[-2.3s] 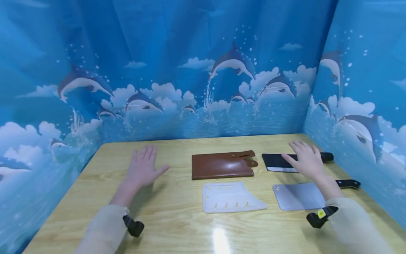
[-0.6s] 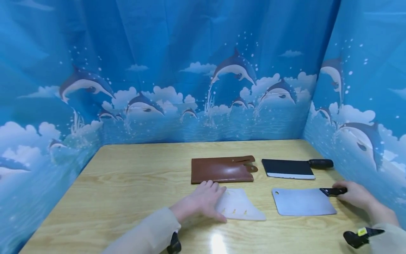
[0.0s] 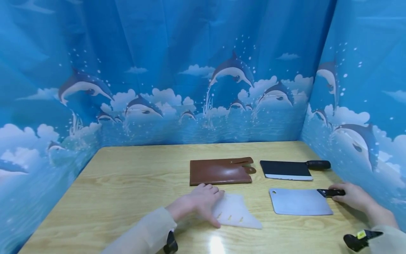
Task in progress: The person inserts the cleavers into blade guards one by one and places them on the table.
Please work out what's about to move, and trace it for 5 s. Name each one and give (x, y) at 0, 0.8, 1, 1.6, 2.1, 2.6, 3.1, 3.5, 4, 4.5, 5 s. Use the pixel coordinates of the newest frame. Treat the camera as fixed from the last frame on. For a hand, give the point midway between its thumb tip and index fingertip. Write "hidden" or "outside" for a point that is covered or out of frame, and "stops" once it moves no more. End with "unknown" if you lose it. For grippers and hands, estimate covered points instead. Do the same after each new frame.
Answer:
translucent white plastic blade guard: (227, 210) (208, 198) (203, 193) (195, 191) (193, 189) (193, 189) (194, 189) (195, 190) (194, 190) (194, 190) (191, 188)
silver cleaver with black riveted handle: (308, 202) (305, 202) (301, 200) (280, 188) (263, 176) (249, 170) (244, 171) (244, 172) (244, 170) (243, 171) (240, 171)
left hand: (222, 208) (201, 199) (196, 195) (189, 191) stops
right hand: (330, 193) (326, 193) (323, 193) (305, 184) (291, 175) (278, 170) (274, 169) (273, 169) (274, 169) (273, 169) (264, 170)

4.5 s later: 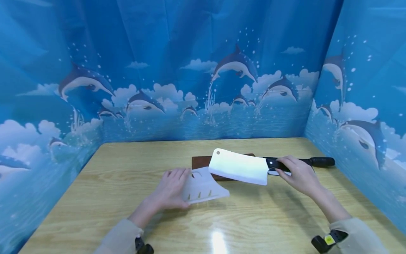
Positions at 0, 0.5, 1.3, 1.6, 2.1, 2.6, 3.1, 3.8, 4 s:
translucent white plastic blade guard: (196, 187) (193, 185) (191, 188) (190, 190) (189, 195) (188, 201) (180, 207) (177, 222) (176, 224)
silver cleaver with black riveted handle: (246, 169) (243, 169) (243, 181) (244, 185) (243, 192) (243, 198) (238, 206) (239, 222) (238, 223)
left hand: (191, 186) (190, 186) (186, 188) (185, 191) (183, 195) (182, 200) (182, 204) (177, 221) (177, 223)
right hand: (277, 167) (268, 168) (267, 176) (266, 179) (264, 182) (264, 187) (262, 195) (264, 211) (262, 212)

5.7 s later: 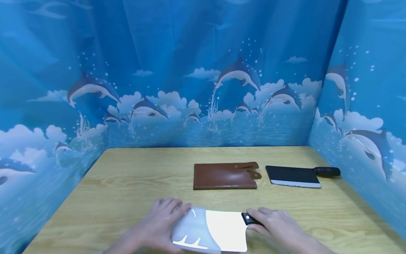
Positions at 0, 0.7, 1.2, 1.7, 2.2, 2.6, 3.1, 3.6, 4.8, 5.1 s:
translucent white plastic blade guard: (189, 229) (196, 229) (196, 230) (203, 228) (209, 218) (219, 213) (235, 203) (246, 208) (242, 212) (241, 213)
silver cleaver with black riveted handle: (221, 229) (211, 227) (208, 228) (210, 225) (218, 217) (229, 212) (245, 202) (255, 206) (251, 211) (250, 212)
left hand: (188, 228) (196, 230) (197, 231) (201, 226) (202, 218) (209, 211) (225, 203) (238, 206) (232, 203) (214, 182)
right hand: (246, 222) (235, 220) (231, 219) (233, 216) (242, 209) (254, 203) (277, 192) (287, 200) (290, 191) (309, 177)

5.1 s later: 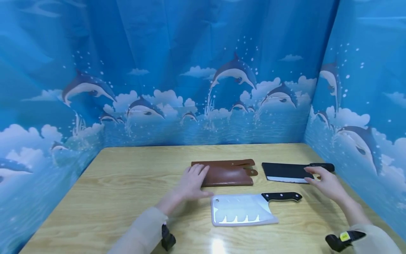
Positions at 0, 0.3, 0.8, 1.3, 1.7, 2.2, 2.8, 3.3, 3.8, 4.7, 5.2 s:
brown leather blade sheath: (223, 173) (222, 173) (222, 173) (222, 174) (219, 175) (213, 176) (203, 177) (196, 184) stops
black-bladed cleaver: (294, 173) (294, 173) (294, 172) (294, 174) (294, 174) (296, 175) (296, 177) (296, 179) (288, 176) (265, 177) (256, 182)
left hand: (211, 180) (202, 171) (209, 177) (209, 177) (209, 179) (201, 180) (189, 181) (182, 188) (176, 188) stops
right hand: (304, 174) (316, 166) (319, 170) (319, 171) (319, 169) (320, 172) (317, 177) (320, 183) (313, 179) (290, 174) (281, 176)

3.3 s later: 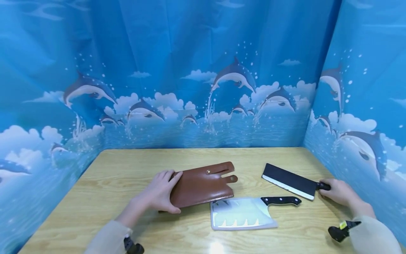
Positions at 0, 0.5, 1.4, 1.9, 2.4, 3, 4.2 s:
black-bladed cleaver: (296, 183) (288, 179) (266, 180) (257, 186) (254, 187) (248, 190) (247, 184)
right hand: (320, 186) (313, 183) (289, 177) (281, 179) (275, 180) (266, 181) (268, 172)

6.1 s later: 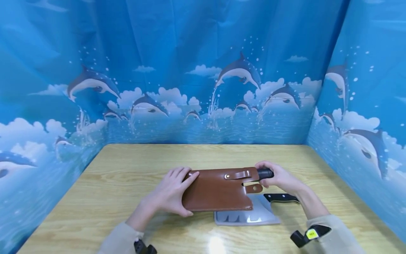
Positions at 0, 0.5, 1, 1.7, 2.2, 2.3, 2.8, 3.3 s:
brown leather blade sheath: (214, 190) (214, 189) (216, 189) (221, 184) (239, 173) (242, 170) (245, 171) (243, 176)
black-bladed cleaver: (264, 174) (264, 172) (264, 169) (266, 166) (280, 157) (283, 156) (282, 159) (281, 165)
left hand: (195, 193) (195, 192) (197, 193) (202, 187) (221, 175) (224, 172) (231, 173) (230, 177)
right hand: (257, 177) (257, 174) (256, 171) (259, 166) (276, 157) (279, 156) (281, 158) (277, 165)

